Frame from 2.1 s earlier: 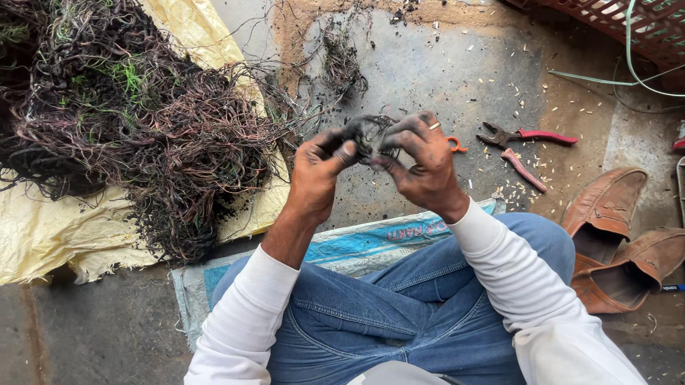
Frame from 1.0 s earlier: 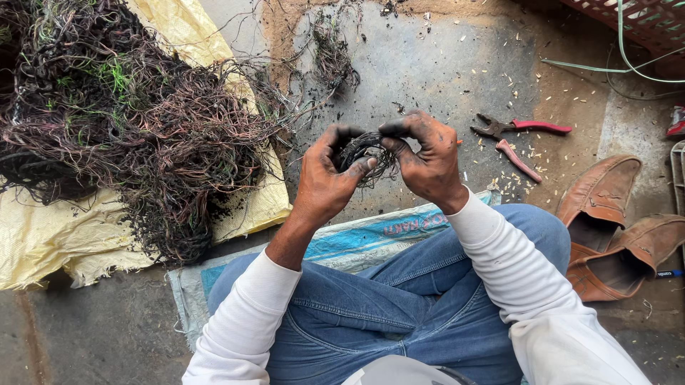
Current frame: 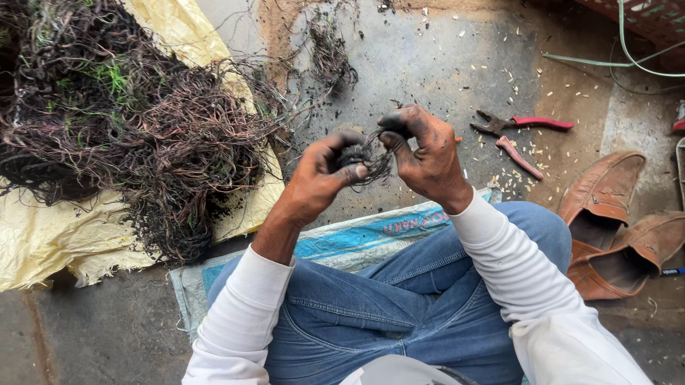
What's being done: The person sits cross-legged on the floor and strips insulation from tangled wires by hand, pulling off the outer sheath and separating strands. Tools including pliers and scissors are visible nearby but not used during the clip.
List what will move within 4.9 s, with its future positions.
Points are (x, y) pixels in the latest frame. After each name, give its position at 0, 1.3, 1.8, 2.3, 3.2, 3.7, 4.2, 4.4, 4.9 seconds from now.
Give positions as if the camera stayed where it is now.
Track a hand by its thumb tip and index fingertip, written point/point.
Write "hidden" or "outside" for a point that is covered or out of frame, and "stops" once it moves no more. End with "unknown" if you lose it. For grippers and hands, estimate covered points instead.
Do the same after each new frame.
small tangled bundle of dark wires: (368, 159) (368, 153) (379, 140) (365, 137) (359, 157) (364, 188) (375, 154) (364, 144) (376, 142)
left hand: (366, 175)/(367, 148) (367, 156)/(363, 155) (333, 148)/(346, 151) (350, 145)/(351, 138) (345, 139)/(355, 147) (369, 165)/(364, 179) (361, 162)/(354, 157) (352, 153)/(339, 149) (351, 151)/(329, 118)
right hand: (382, 136)/(382, 121) (386, 139)/(382, 134) (419, 117)/(411, 110) (391, 129)/(384, 118) (380, 149)/(391, 135) (371, 175)/(365, 161) (406, 111)/(396, 100) (386, 147)/(378, 122) (398, 116)/(391, 115)

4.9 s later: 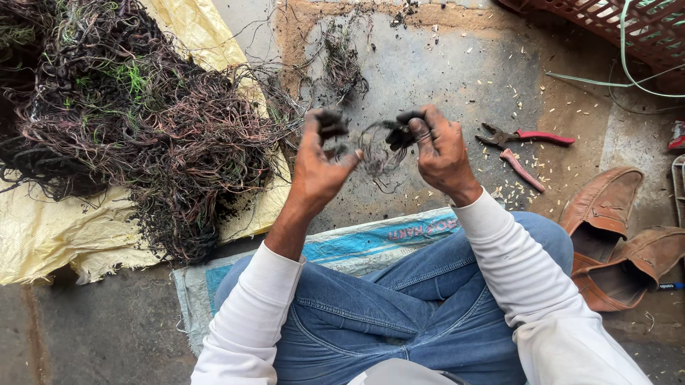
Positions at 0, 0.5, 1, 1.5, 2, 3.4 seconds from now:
small tangled bundle of dark wires: (384, 145) (389, 157) (387, 154) (376, 146) (372, 144) (372, 196)
left hand: (359, 153)/(339, 120) (375, 160)/(381, 149) (377, 159)/(381, 151) (373, 155)/(371, 152) (328, 127)/(336, 134) (375, 167)/(377, 166)
right hand: (407, 120)/(400, 119) (406, 125)/(398, 124) (380, 151)/(386, 129) (382, 150)/(382, 130) (420, 110)/(419, 105) (489, 73)/(468, 85)

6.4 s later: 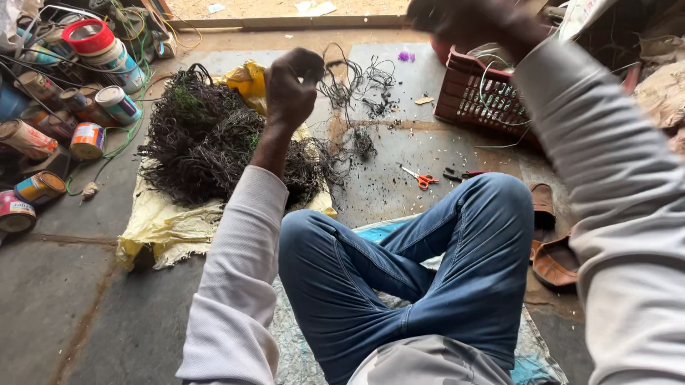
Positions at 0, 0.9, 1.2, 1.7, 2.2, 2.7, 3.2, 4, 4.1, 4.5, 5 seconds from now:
small tangled bundle of dark wires: (326, 77) (372, 108) (371, 117) (386, 113) (390, 111) (392, 126) (393, 104) (389, 119) (391, 120) (396, 120) (399, 125)
left hand: (316, 67)/(322, 67) (364, 94)/(367, 85) (361, 96)/(361, 94) (374, 102)/(371, 97) (385, 108)/(386, 100) (381, 118)/(383, 116) (387, 116)/(388, 115) (395, 129)/(392, 124) (400, 128)/(394, 124) (406, 130)/(399, 127) (408, 134)/(399, 129)
right hand: (407, 31)/(406, 27) (397, 100)/(379, 85) (395, 119)/(384, 110) (387, 104)/(390, 90) (403, 102)/(395, 89) (399, 113)/(394, 104) (392, 113)/(394, 97) (396, 115)/(396, 100) (397, 113)/(397, 101) (404, 106)/(404, 104) (409, 109)/(403, 117)

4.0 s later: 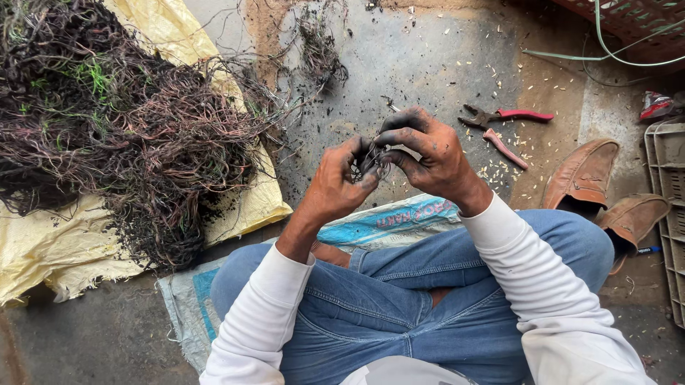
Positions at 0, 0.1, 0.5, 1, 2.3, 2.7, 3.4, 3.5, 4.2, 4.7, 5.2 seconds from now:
small tangled bundle of dark wires: (370, 159) (373, 163) (380, 161) (385, 167) (379, 167) (382, 170) (386, 176) (387, 179) (401, 149) (380, 160) (382, 166)
left hand: (379, 169)/(374, 159) (386, 173)/(377, 161) (396, 175)/(384, 167) (399, 184)/(385, 174) (378, 162)/(375, 163) (383, 165)/(372, 153) (379, 169)/(378, 160) (381, 169)/(378, 163) (385, 174)/(390, 169) (383, 162)/(369, 142) (374, 152)/(367, 147)
right hand: (381, 157)/(381, 139) (383, 154)/(383, 141) (392, 143)/(393, 142) (399, 141)/(390, 150) (391, 162)/(386, 146) (393, 152)/(395, 135) (394, 168)/(392, 146) (395, 172)/(394, 153) (413, 130)/(405, 128) (390, 139)/(384, 138) (382, 160)/(383, 145)

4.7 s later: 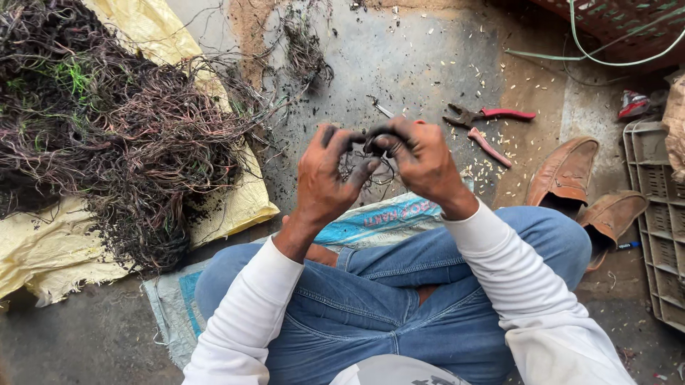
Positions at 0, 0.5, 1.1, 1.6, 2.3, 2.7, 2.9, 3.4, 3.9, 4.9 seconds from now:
small tangled bundle of dark wires: (370, 158) (373, 164) (360, 164) (355, 154) (346, 119) (542, 59) (587, 55) outside (300, 111) (322, 128)
left hand: (373, 160)/(359, 140) (365, 151)/(357, 146) (349, 137)/(347, 137) (329, 128)/(331, 127) (335, 126)/(325, 110) (260, 112)/(296, 83) (239, 105)/(292, 71) (224, 101)/(278, 49) (253, 92)/(286, 63) (305, 119)/(285, 60)
right hand: (380, 137)/(374, 136) (373, 159)/(374, 144) (420, 157)/(408, 153) (397, 142)/(379, 117) (387, 137)/(364, 119) (482, 105)/(496, 77) (455, 123)/(464, 107) (444, 114)/(436, 95) (358, 153)/(321, 135) (321, 119)/(317, 104)

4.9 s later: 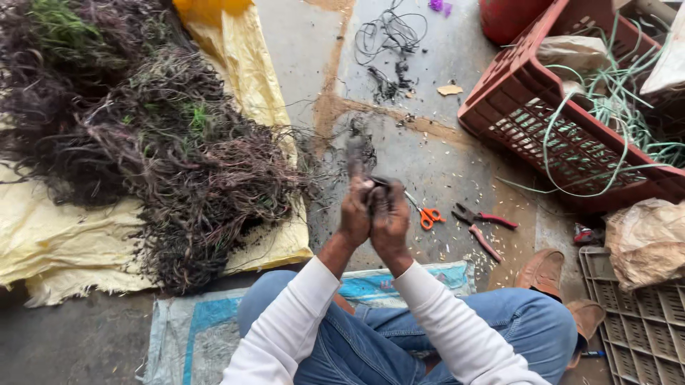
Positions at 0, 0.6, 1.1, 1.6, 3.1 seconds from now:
small tangled bundle of dark wires: (378, 192) (399, 175) (383, 181) (404, 188) (421, 187)
left hand: (370, 183)/(363, 147) (382, 174)/(386, 142) (375, 173)/(370, 136) (359, 158)/(370, 138) (419, 201)/(411, 194)
right hand: (383, 185)/(377, 177) (417, 162)/(397, 159) (398, 181)/(383, 158) (417, 169)/(409, 165) (446, 176)/(433, 152)

